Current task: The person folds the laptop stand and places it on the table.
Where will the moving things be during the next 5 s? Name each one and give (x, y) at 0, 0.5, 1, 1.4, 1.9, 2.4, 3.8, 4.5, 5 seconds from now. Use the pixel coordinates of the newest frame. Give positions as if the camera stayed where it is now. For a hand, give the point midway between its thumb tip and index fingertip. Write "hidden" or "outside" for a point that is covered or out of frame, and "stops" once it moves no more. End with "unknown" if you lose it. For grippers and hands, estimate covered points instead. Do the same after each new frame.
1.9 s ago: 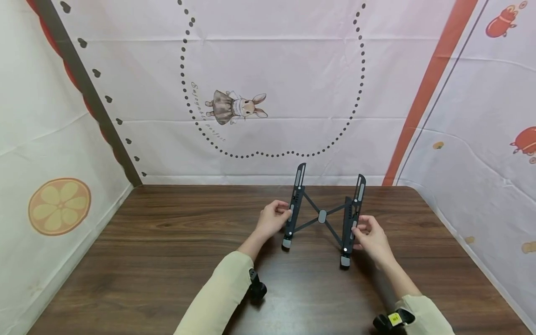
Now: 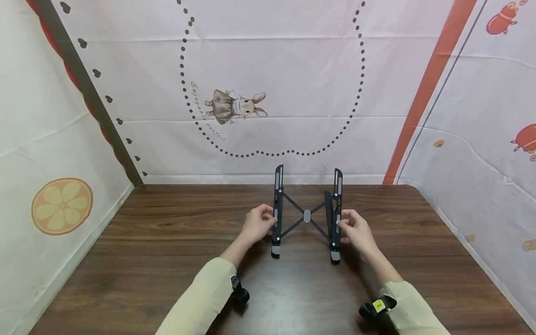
black folding laptop stand: (307, 216) (296, 216) (284, 217) (276, 216) (272, 216) (272, 216) (272, 212) stops
left hand: (272, 216) (260, 218) (249, 219) (241, 219) (237, 220) (237, 220) (242, 219) (247, 220) (248, 219)
right hand: (337, 218) (325, 217) (313, 218) (304, 218) (300, 218) (300, 219) (296, 217) (291, 217) (286, 217)

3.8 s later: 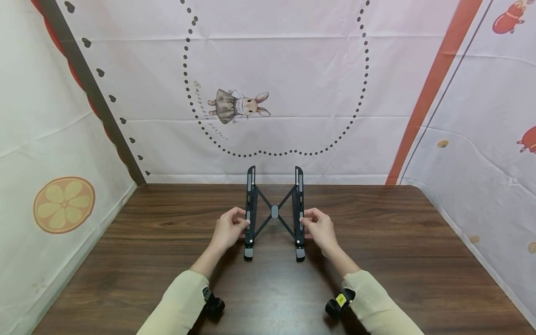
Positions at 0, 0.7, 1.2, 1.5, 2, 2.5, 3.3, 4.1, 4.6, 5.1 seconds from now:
left hand: (244, 219) (249, 219) (251, 219) (253, 219) (256, 220) (261, 220) (270, 221) stops
right hand: (298, 218) (294, 217) (289, 217) (287, 217) (285, 218) stops

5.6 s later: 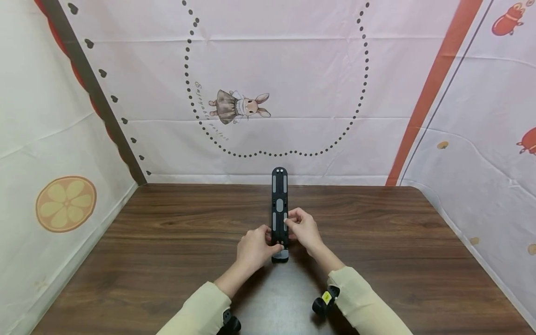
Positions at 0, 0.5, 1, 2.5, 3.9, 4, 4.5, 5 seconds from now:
left hand: (274, 241) (278, 247) (278, 246) (263, 241) (252, 234) (252, 233) (251, 232) (249, 237)
right hand: (282, 219) (282, 220) (283, 219) (288, 217) (309, 187) stops

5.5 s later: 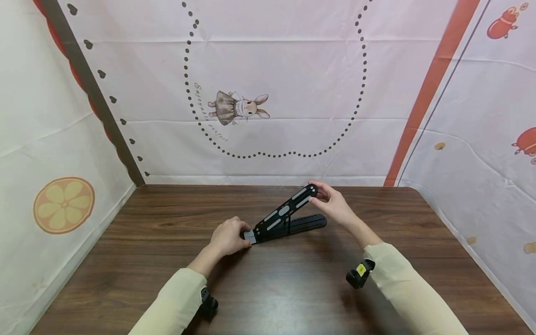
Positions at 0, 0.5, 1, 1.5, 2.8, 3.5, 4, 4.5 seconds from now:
black folding laptop stand: (285, 217) (282, 215) (280, 214) (278, 213) stops
left hand: (247, 238) (244, 231) (240, 226) (237, 219) (242, 214) (252, 213) (252, 209) (252, 207)
right hand: (306, 190) (305, 193) (304, 195) (300, 196) stops

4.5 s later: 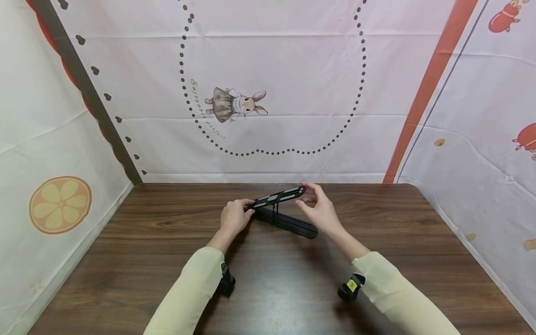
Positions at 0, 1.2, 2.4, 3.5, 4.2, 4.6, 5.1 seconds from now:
black folding laptop stand: (274, 208) (275, 209) (276, 211) (279, 215) (278, 219) stops
left hand: (251, 205) (251, 206) (254, 205) (259, 203) stops
right hand: (297, 194) (303, 225) (304, 238) (301, 250) (295, 261) (294, 261) (291, 258)

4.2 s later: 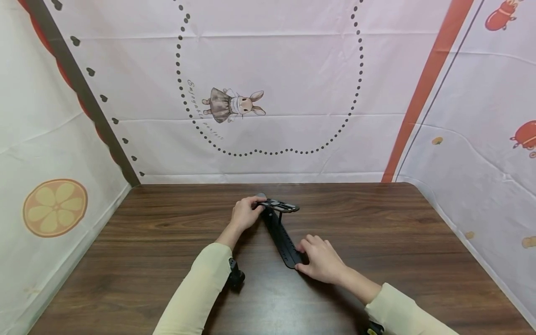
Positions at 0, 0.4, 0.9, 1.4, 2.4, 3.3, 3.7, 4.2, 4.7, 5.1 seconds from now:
left hand: (261, 202) (262, 203) (260, 204) (263, 203) (267, 201) (266, 201) (265, 202) (261, 211) (263, 216) (267, 214)
right hand: (294, 261) (294, 261) (291, 258) (290, 260) (280, 262) (277, 260) (279, 252) (285, 231) (284, 221) (280, 217)

